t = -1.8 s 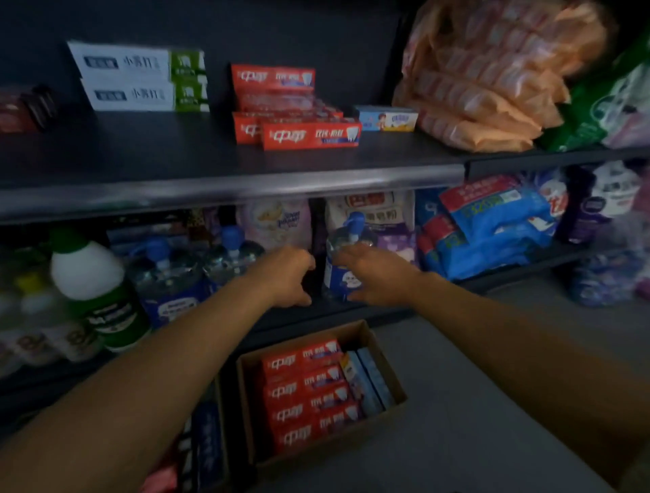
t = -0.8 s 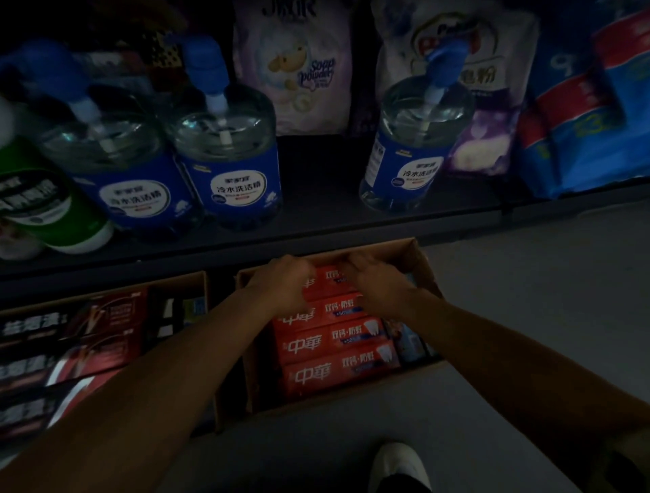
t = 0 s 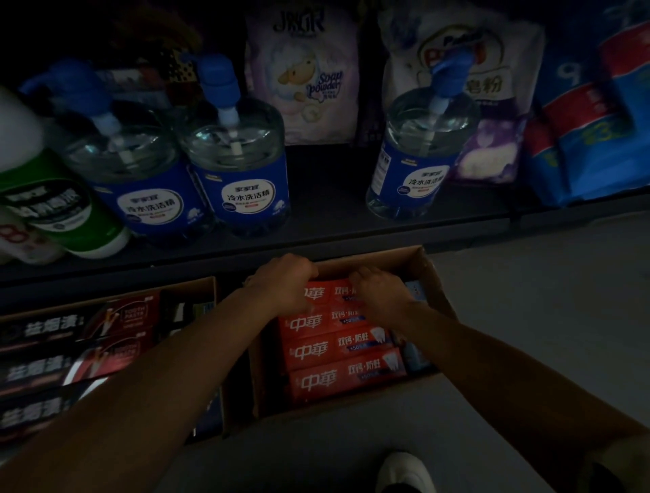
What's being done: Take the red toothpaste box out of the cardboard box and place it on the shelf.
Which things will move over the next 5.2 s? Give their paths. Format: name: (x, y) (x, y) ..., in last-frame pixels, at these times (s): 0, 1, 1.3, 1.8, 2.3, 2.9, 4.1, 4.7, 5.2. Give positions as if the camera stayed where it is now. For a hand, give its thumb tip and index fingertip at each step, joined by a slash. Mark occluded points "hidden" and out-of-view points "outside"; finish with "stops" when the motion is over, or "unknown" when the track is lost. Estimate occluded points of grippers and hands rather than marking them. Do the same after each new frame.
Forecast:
red toothpaste box: (327, 292) hidden hidden outside outside outside outside stops

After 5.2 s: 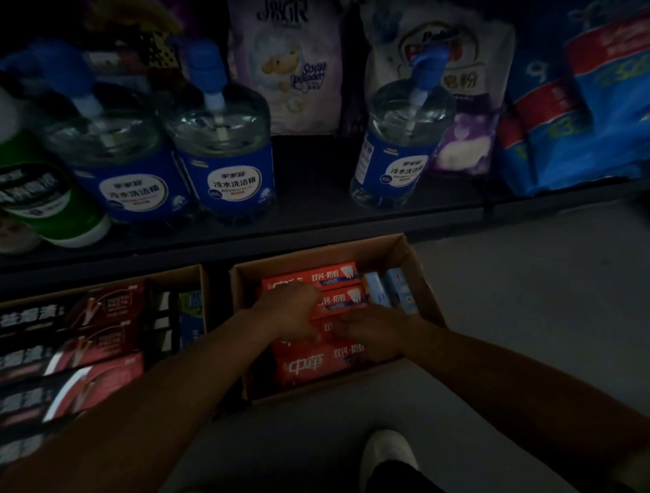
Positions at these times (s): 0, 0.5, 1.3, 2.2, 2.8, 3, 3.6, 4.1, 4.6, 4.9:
red toothpaste box: (325, 360) (324, 354) (366, 196) hidden outside outside outside outside outside outside
left hand: (321, 338)/(325, 305) (319, 332)/(323, 301) (337, 177)/(322, 121) outside outside outside outside outside outside (368, 265)/(357, 250)
right hand: (345, 353)/(325, 322) (354, 348)/(332, 328) (418, 220)/(407, 178) unknown

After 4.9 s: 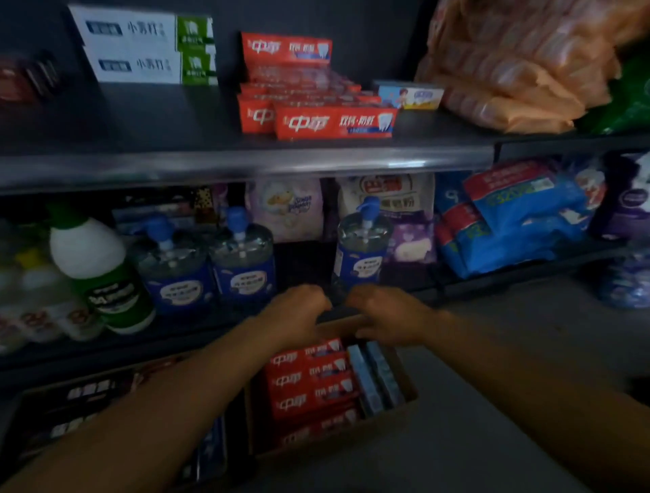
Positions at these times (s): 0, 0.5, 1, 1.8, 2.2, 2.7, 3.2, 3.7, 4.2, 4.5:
red toothpaste box: (314, 396) (311, 396) (309, 402) (309, 317) (330, 159) outside (295, 27) (292, 56) (287, 53) (290, 51)
left hand: (333, 335)/(327, 326) (295, 396)/(303, 373) (294, 401)/(301, 380) (292, 316)/(288, 289) (289, 179)/(288, 165) (283, 9)/(282, 2) (268, 42)/(265, 24) (260, 58)/(259, 41) (253, 51)/(255, 45) (258, 50)/(257, 44)
right hand: (349, 329)/(342, 306) (336, 391)/(322, 373) (340, 411)/(320, 372) (343, 326)/(344, 298) (397, 185)/(396, 144) (369, 14)/outside (336, 34)/(332, 6) (324, 57)/(320, 40) (319, 52)/(315, 40) (318, 52)/(316, 44)

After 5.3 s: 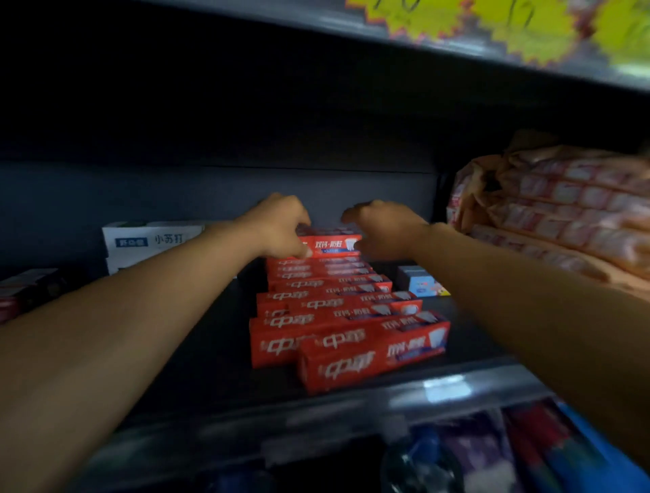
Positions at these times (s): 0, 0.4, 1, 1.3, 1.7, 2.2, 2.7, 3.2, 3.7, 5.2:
red toothpaste box: outside outside outside outside outside outside outside outside (400, 316) (317, 253)
left hand: (310, 255)/(306, 236) (412, 307)/(391, 264) outside outside outside outside outside outside (336, 346)/(336, 287) (276, 248)/(281, 243)
right hand: (354, 243)/(340, 214) (438, 291)/(411, 256) outside outside outside outside outside outside (495, 333)/(480, 274) (352, 254)/(344, 234)

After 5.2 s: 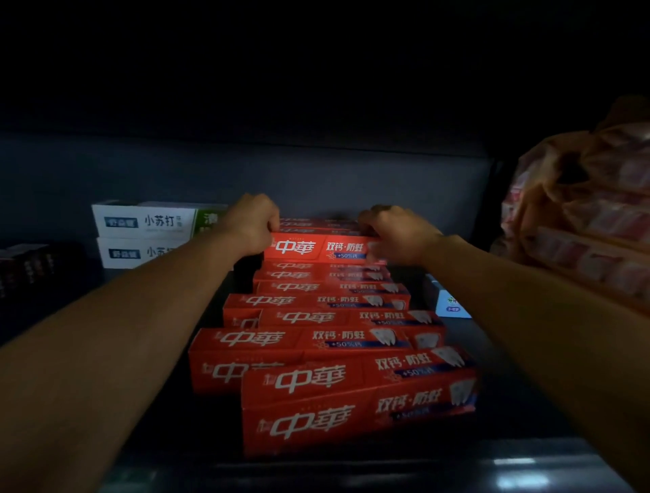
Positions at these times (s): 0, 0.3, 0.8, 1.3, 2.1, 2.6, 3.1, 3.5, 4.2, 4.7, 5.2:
red toothpaste box: outside outside outside outside outside outside outside outside outside (344, 309) (325, 265)
left hand: (271, 237)/(278, 232) (271, 238)/(278, 233) (276, 237)/(278, 220) (296, 382)/(312, 302) outside outside outside outside outside (254, 334)/(275, 286) (274, 267)/(280, 237)
right hand: (364, 251)/(357, 227) (363, 249)/(353, 223) (363, 245)/(354, 212) (406, 348)/(390, 284) outside outside outside outside outside (486, 314)/(468, 256) (390, 267)/(386, 245)

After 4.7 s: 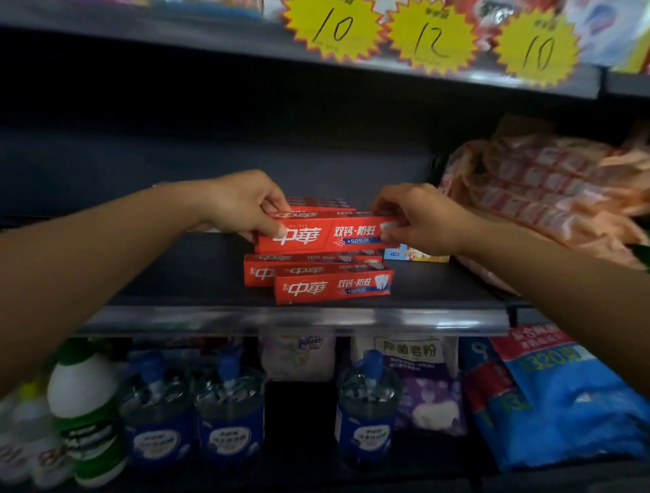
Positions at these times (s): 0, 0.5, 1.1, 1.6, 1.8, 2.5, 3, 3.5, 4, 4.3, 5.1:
red toothpaste box: (323, 234) (314, 222) stops
left hand: (287, 233)/(293, 219) (285, 221)/(288, 205) (285, 215)/(287, 209) (284, 213)/(287, 208) (284, 216)/(287, 213) (308, 244)/(304, 218) (296, 492)/(291, 446) outside outside outside outside
right hand: (380, 231)/(376, 208) (352, 223)/(350, 210) (345, 219)/(342, 212) (342, 217)/(339, 207) (341, 218)/(338, 207) (346, 240)/(341, 216) (354, 460)/(340, 419) outside outside outside outside

